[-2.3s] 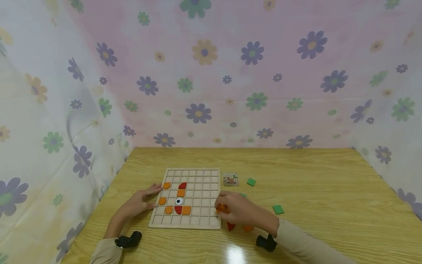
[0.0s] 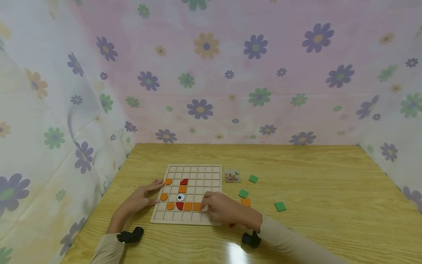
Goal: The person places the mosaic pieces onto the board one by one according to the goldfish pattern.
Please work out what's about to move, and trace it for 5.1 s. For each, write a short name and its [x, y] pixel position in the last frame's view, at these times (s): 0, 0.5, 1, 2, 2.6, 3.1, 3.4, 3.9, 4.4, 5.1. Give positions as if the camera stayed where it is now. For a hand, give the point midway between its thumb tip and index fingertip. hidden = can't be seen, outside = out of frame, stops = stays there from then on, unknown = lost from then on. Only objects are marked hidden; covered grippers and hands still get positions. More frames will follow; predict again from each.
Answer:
orange square tile: [245, 202] hidden hidden [248, 204] [247, 203] [240, 200] [232, 198] [216, 197] [205, 195] [191, 196]
right hand: [208, 211] [224, 212] [236, 211] [249, 209] [248, 209] [240, 205] [232, 203] [219, 200] [206, 200] [195, 202]

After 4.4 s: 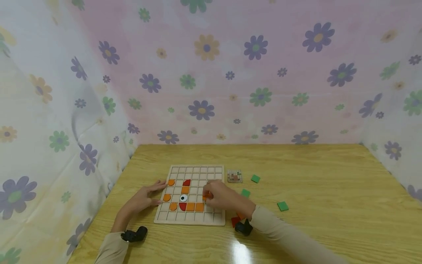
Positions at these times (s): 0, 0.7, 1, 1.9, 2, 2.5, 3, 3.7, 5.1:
orange square tile: [207, 196] [194, 197] stops
right hand: [208, 200] [198, 203] [195, 201] [198, 201] [200, 201] [218, 204] [236, 211] [249, 220] [251, 228]

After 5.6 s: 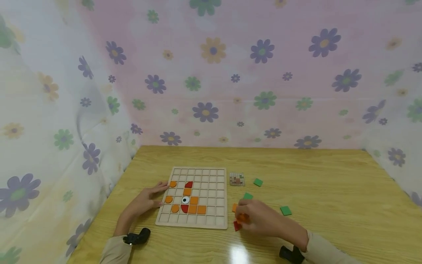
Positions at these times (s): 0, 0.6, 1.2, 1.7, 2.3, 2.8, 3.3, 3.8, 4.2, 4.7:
orange square tile: [242, 219] [227, 210] [213, 203] [206, 199] [203, 199] stops
right hand: [243, 224] [228, 214] [213, 208] [207, 204] [205, 203] [205, 204] [210, 207] [223, 210] [234, 209] [239, 212]

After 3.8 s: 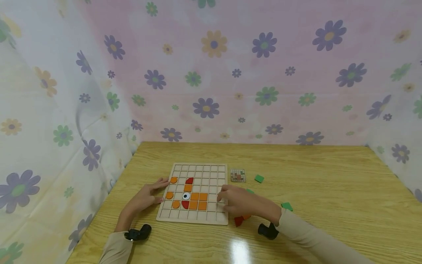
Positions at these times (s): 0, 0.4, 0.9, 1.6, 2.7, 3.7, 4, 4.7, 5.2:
orange square tile: [237, 204] [237, 204] [238, 204] [236, 202] [217, 192] [196, 188] stops
right hand: [223, 207] [234, 206] [240, 209] [240, 208] [216, 197] [199, 194] [198, 192] [212, 195] [228, 202]

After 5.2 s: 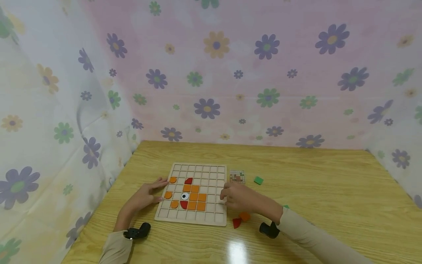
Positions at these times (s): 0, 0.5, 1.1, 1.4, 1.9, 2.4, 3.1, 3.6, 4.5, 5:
orange square tile: [245, 216] [245, 216] [246, 221] [246, 221] [239, 208] [226, 200] [212, 188] [204, 187] stops
right hand: [227, 203] [242, 214] [248, 227] [248, 226] [241, 213] [228, 204] [214, 192] [206, 191] [205, 191] [215, 196]

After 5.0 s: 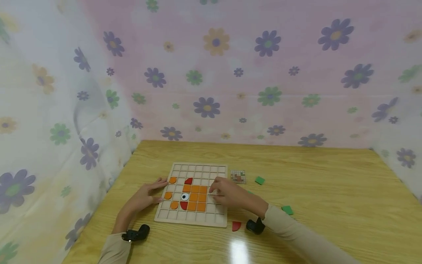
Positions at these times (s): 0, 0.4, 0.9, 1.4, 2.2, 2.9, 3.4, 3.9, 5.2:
red quarter-circle tile: [236, 226] [236, 226] [236, 227] [237, 227] [237, 230] [237, 228] [236, 226] [233, 216] [209, 207]
right hand: [215, 196] [229, 207] [234, 226] [239, 234] [240, 234] [239, 233] [238, 231] [235, 220] [212, 211]

